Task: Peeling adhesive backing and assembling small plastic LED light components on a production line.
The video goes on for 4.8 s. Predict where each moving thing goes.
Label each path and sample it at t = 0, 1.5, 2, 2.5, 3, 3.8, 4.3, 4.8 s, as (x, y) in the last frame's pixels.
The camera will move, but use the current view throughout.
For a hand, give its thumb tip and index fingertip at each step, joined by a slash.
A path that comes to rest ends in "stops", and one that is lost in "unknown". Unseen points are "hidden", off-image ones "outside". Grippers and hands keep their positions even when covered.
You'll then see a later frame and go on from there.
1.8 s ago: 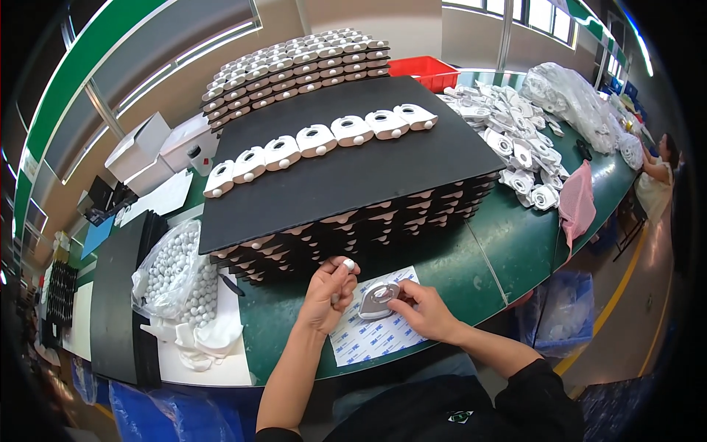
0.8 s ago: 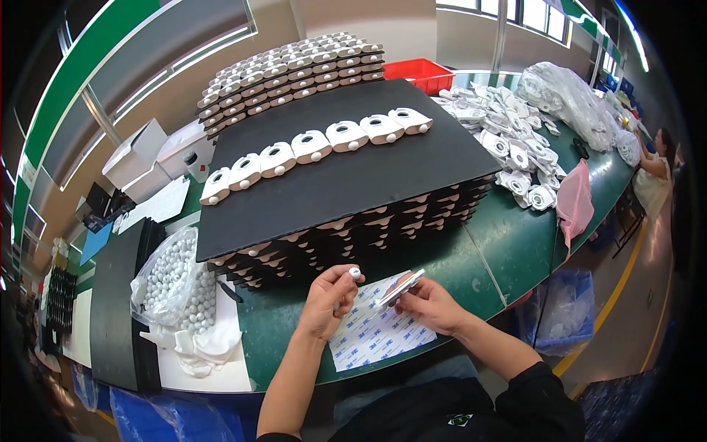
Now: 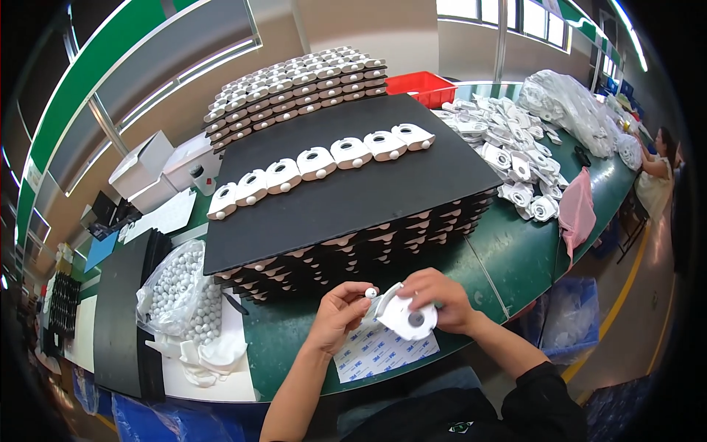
white plastic light housing: (407, 314) (301, 318) (280, 332) (343, 222) (437, 125) stops
small white plastic ball: (371, 293) (303, 336) (360, 264) (413, 192) (449, 137) stops
left hand: (372, 301)/(372, 287) (240, 357)/(237, 355) (278, 352)/(273, 350) (189, 359)/(187, 360) (193, 324)/(194, 323) (208, 218)/(203, 206) (175, 277)/(177, 268) (147, 331)/(147, 326)
right hand: (416, 310)/(415, 304) (311, 313)/(310, 296) (285, 328)/(287, 308) (371, 226)/(361, 184) (450, 117)/(446, 121) (525, 192)/(537, 178) (496, 210)/(511, 191) (494, 248)/(496, 236)

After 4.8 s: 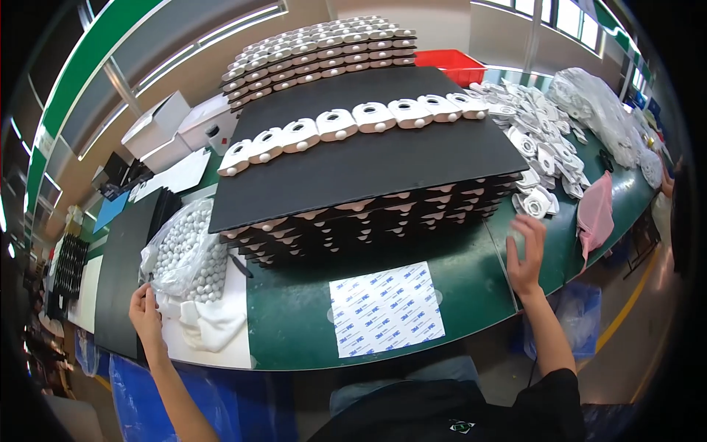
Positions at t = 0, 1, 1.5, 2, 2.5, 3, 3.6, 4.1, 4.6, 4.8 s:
white glue bottle with blue label: (168, 306) (150, 303) (386, 381) (433, 323) (414, 299) (418, 304) (421, 286) (388, 325) (308, 359) (177, 315)
white glue bottle cap: hidden (126, 310) (354, 377) (277, 331) (285, 319) (287, 319) (305, 312) (342, 319) (264, 352) (150, 317)
left hand: (149, 289)/(150, 284) (134, 305)/(137, 297) (369, 384)/(372, 367) (278, 330)/(287, 322) (286, 318)/(290, 311) (288, 318)/(290, 311) (308, 311)/(308, 301) (345, 320)/(354, 312) (281, 359)/(279, 346) (161, 318)/(159, 315)
right hand: (513, 237)/(516, 225) (504, 254)/(502, 249) (394, 370)/(380, 380) (416, 331)/(433, 311) (399, 305)/(414, 295) (400, 310)/(418, 303) (423, 288)/(427, 281) (386, 336)/(395, 320) (381, 344)/(354, 361) (446, 290)/(433, 288)

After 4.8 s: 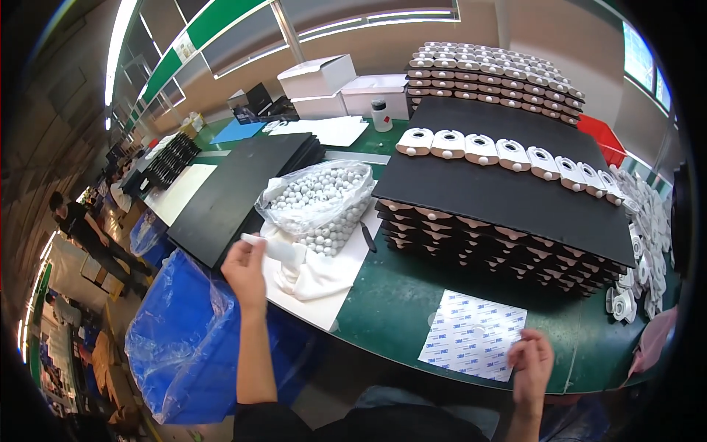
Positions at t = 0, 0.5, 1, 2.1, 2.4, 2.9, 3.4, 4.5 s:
white glue bottle with blue label: (282, 251) (266, 245) stops
white plastic light housing: hidden hidden hidden (578, 321) (502, 319) (490, 325) (540, 310) (541, 312)
small white plastic ball: hidden hidden (409, 290) (502, 278) (507, 273) (506, 275) (512, 289) (519, 325)
left hand: (264, 246)/(263, 242) (263, 239)/(244, 232) (399, 282)/(411, 271) (495, 281)/(500, 278) (496, 275)/(501, 275) (496, 282)/(499, 271) (502, 293)/(507, 288) (512, 341)/(516, 321)
right hand: (530, 340)/(520, 334) (580, 332)/(582, 324) (596, 310)/(615, 293) (553, 344)/(576, 321) (501, 332)/(501, 323) (490, 336)/(493, 329) (526, 318)/(526, 314) (534, 317)/(533, 310)

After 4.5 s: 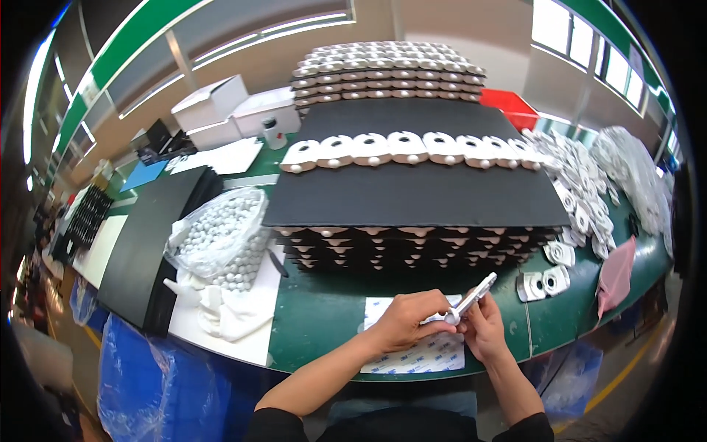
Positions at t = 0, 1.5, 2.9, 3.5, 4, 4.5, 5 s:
white plastic light housing: (471, 299) (300, 195) stops
small white plastic ball: (450, 318) (294, 214) stops
left hand: (451, 331)/(449, 311) (426, 271)/(420, 268) (434, 277)/(427, 273) (423, 280)/(425, 274) (418, 282)/(420, 277) (423, 281)/(425, 275) (426, 287)/(424, 281)
right hand: (469, 301)/(466, 294) (442, 268)/(442, 264) (449, 276)/(442, 271) (435, 288)/(429, 277) (430, 291)/(428, 285) (435, 290)/(430, 281) (435, 281)/(428, 275)

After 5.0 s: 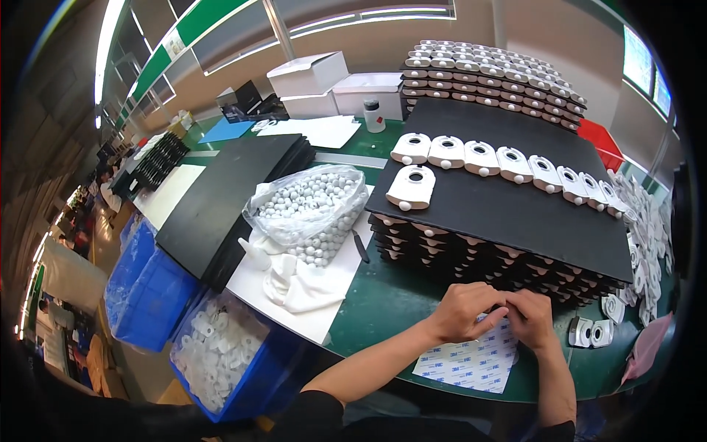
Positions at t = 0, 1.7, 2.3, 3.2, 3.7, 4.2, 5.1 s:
handful of small white plastic balls: hidden hidden (295, 268) (479, 302) (472, 302) (470, 300) (468, 297)
white plastic light housing: (580, 333) (580, 333) (580, 333) (576, 336) (577, 337) (535, 341) (480, 345)
white plastic light housing: (602, 333) (602, 333) (602, 333) (601, 333) (599, 342) (596, 352) (596, 352)
left hand: (503, 308)/(502, 303) (314, 179)/(300, 181) (296, 235)/(309, 234) (496, 289)/(502, 293) (488, 303)/(492, 297) (489, 293)/(495, 287) (486, 286)/(491, 288)
right hand: (508, 304)/(505, 296) (505, 307)/(503, 300) (505, 309)/(503, 302) (579, 361)/(586, 342) (579, 350)/(584, 325) (550, 356)/(545, 345) (489, 351)/(492, 342)

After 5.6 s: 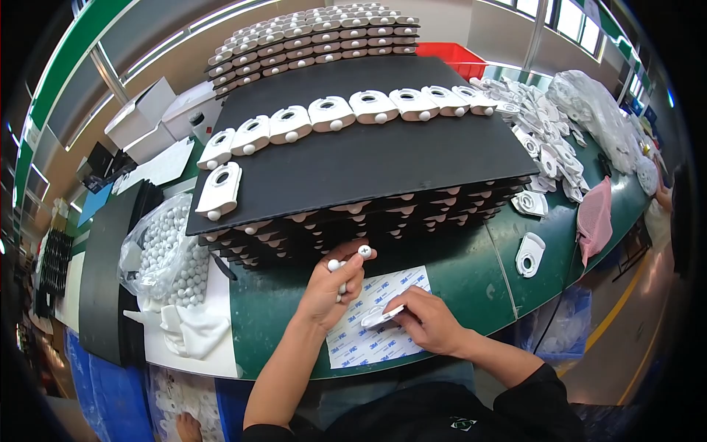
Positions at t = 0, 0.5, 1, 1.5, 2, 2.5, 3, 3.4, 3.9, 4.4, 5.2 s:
handful of small white plastic balls: (342, 271) (361, 279) (360, 281) (352, 281) (348, 276) (360, 270) (362, 269) (360, 262) (358, 271) (350, 274) (352, 271)
white plastic light housing: (383, 316) (429, 267) (425, 269) (404, 256) (275, 175) (256, 187) stops
left hand: (361, 258)/(366, 249) (394, 291)/(391, 272) (397, 296)/(390, 280) (393, 291)/(366, 292) (343, 239)/(357, 255) (359, 248)/(367, 251) (367, 235)/(373, 250) (369, 234)/(371, 245) (371, 240)/(373, 246) (367, 241)/(365, 251) (366, 241)/(372, 243)
right hand: (400, 317)/(396, 307) (431, 272)/(424, 261) (428, 274)/(421, 264) (414, 271)/(409, 258) (280, 169)/(290, 146) (315, 184)/(303, 159) (438, 255)/(434, 257) (454, 246)/(451, 247) (453, 250)/(454, 257) stops

